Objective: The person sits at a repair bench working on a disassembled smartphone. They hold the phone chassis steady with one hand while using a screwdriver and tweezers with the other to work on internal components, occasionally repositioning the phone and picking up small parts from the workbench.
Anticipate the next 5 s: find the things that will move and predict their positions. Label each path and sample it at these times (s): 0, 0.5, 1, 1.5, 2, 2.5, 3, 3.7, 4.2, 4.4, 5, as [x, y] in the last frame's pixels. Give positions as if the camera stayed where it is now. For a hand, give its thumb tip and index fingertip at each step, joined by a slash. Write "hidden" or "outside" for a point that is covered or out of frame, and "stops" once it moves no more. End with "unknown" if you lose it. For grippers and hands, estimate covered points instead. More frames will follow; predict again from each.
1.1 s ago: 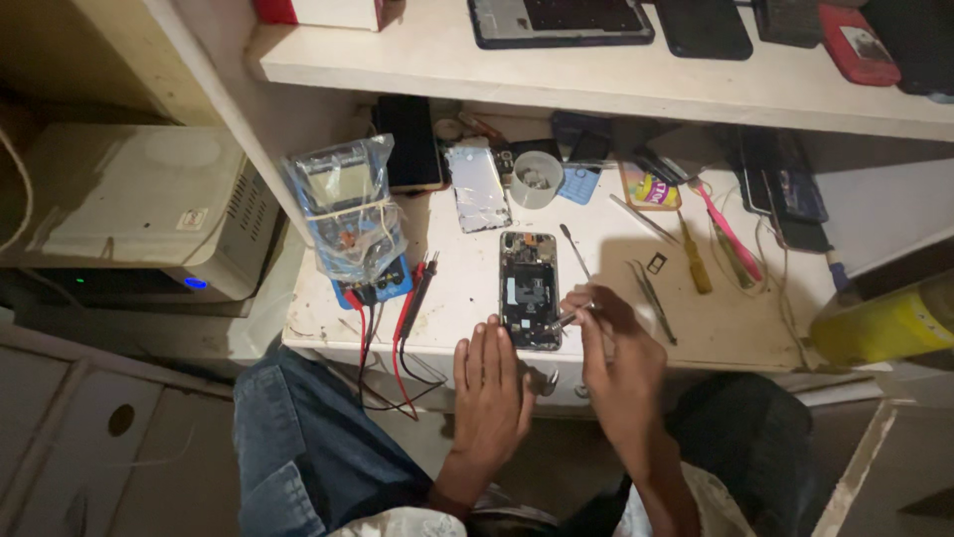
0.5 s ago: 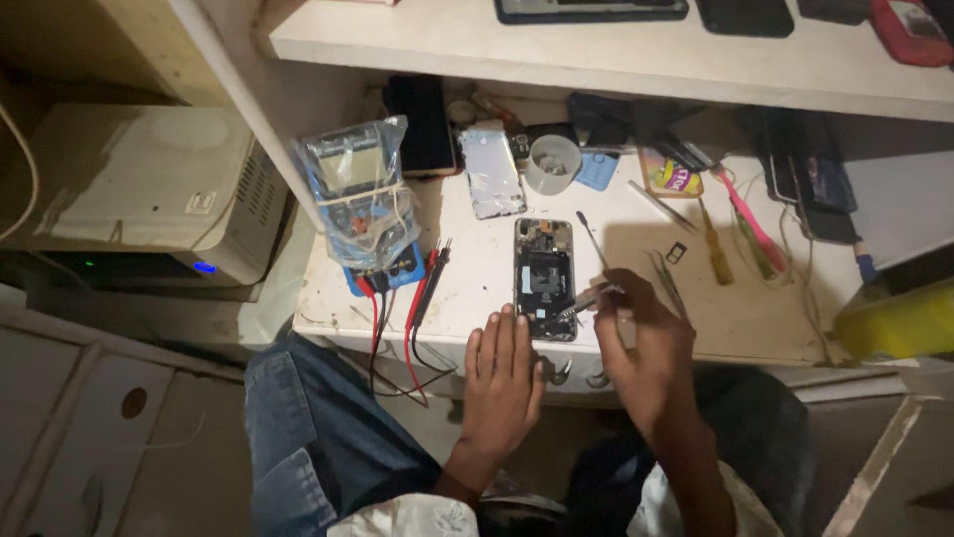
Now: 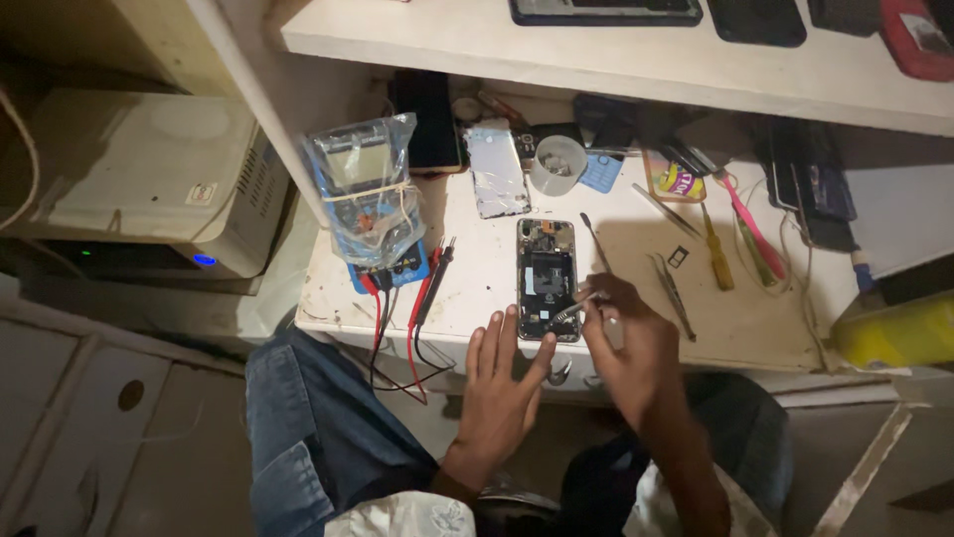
right hand: [589, 310]/[593, 280] [573, 290]/[580, 263] [583, 288]/[588, 262] [586, 286]/[592, 261] [586, 285]/[590, 262] [582, 284]/[588, 265] [582, 284]/[590, 265] [582, 292]/[585, 272] [581, 284]/[585, 269] [581, 285]/[585, 268] [580, 291]/[581, 273]

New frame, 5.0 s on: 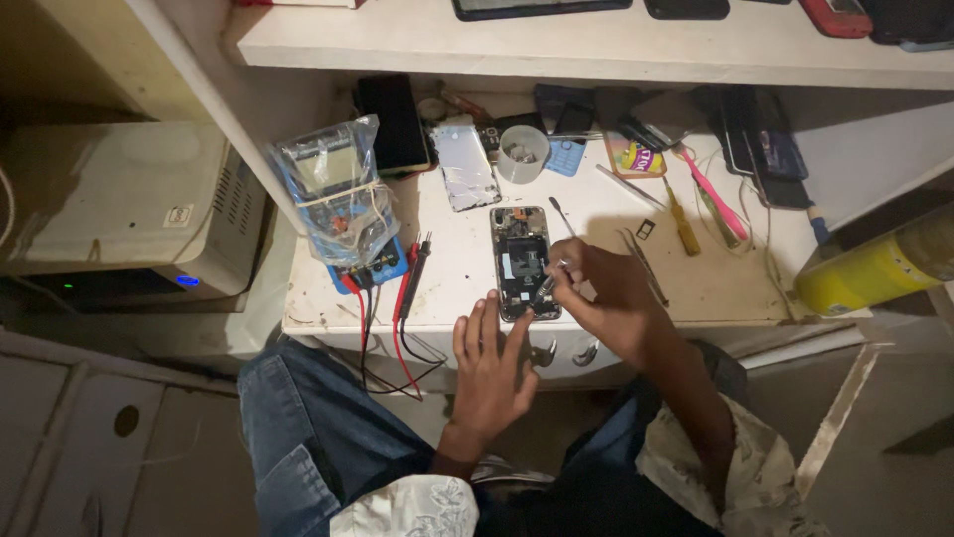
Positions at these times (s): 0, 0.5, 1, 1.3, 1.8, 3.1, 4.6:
small metal screwdriver: [549, 283] [545, 282] [526, 296] [533, 299] [535, 298] hidden hidden
left hand: [529, 368]/[526, 310] [531, 368]/[525, 311] [530, 375]/[527, 319] [533, 376]/[529, 321] [527, 390]/[526, 324] [525, 388]/[520, 336] [526, 381]/[519, 332]
right hand: [552, 280]/[552, 262] [545, 282]/[552, 263] [530, 286]/[540, 283] [541, 299]/[541, 294] [543, 298]/[535, 289] [540, 320]/[507, 291] [525, 296]/[524, 277]

